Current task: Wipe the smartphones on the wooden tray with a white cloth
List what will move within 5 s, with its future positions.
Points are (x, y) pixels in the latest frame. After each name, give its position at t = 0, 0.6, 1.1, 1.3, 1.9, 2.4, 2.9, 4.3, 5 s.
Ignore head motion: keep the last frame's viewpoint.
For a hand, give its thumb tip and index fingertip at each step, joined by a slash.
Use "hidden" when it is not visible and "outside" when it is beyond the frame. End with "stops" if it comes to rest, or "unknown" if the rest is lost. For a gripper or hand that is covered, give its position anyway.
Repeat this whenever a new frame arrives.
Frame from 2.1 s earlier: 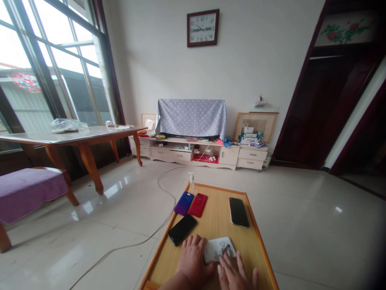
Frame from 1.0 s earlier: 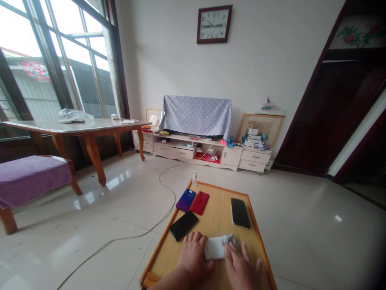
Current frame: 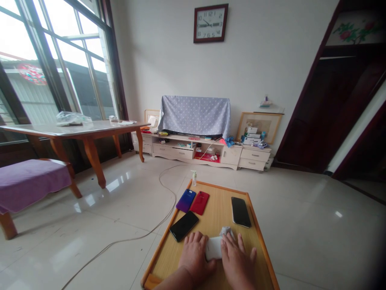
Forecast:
small white cloth: (226, 234) (226, 235) (217, 236) (213, 237) (226, 238) (226, 240) (223, 244) (213, 237) (233, 250)
left hand: (215, 262)/(210, 246) (214, 261)/(210, 247) (214, 256)/(210, 246) (213, 256)/(210, 245) (215, 261)/(210, 245) (215, 261)/(210, 245) (215, 260)/(210, 245) (214, 253)/(211, 243) (215, 260)/(211, 242)
right hand: (222, 244)/(221, 236) (220, 247)/(220, 238) (214, 248)/(211, 239) (214, 250)/(211, 240) (223, 251)/(220, 243) (224, 252)/(221, 246) (222, 256)/(218, 250) (212, 247)/(208, 239) (239, 254)/(233, 250)

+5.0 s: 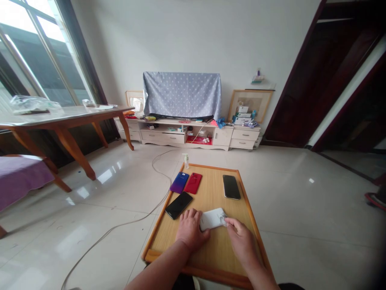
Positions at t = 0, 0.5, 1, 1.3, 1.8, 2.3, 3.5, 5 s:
small white cloth: (224, 221) (216, 215) (210, 213) (215, 209) (209, 212) (205, 213) (217, 221) (232, 223)
right hand: (229, 223)/(224, 221) (220, 219)/(215, 219) (217, 216)/(212, 218) (219, 212)/(214, 214) (211, 215)/(207, 214) (207, 217)/(203, 211) (219, 231)/(215, 222) (236, 225)/(233, 223)

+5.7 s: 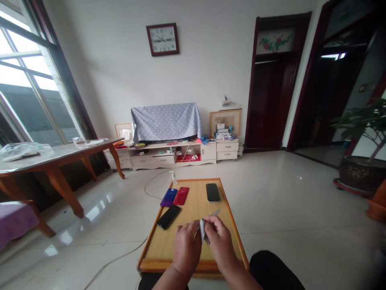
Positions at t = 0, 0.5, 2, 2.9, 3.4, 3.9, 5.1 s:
white smartphone: (202, 228) (204, 227) (192, 223) (191, 226) (190, 222) (193, 223) (201, 226)
small white cloth: (203, 230) (196, 238) (187, 245) (197, 230) (190, 231) (189, 241) (191, 242)
left hand: (200, 229)/(204, 227) (198, 235)/(201, 236) (185, 234)/(191, 231) (180, 233)/(187, 226) (181, 230)/(183, 227) (185, 230)/(186, 227) (190, 236)/(192, 230)
right hand: (206, 221)/(206, 220) (202, 227)/(202, 227) (196, 237)/(191, 234) (198, 230)/(195, 229) (196, 235)/(193, 235) (193, 245)/(191, 242) (200, 238)/(196, 241)

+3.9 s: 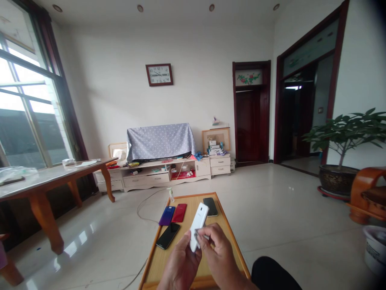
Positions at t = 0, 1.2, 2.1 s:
white smartphone: (198, 226) (205, 227) (206, 231)
left hand: (192, 233)/(193, 230) (197, 235)/(198, 232) (211, 253)/(209, 242)
right hand: (201, 238)/(199, 237) (206, 236)/(202, 241) (213, 223)/(213, 229)

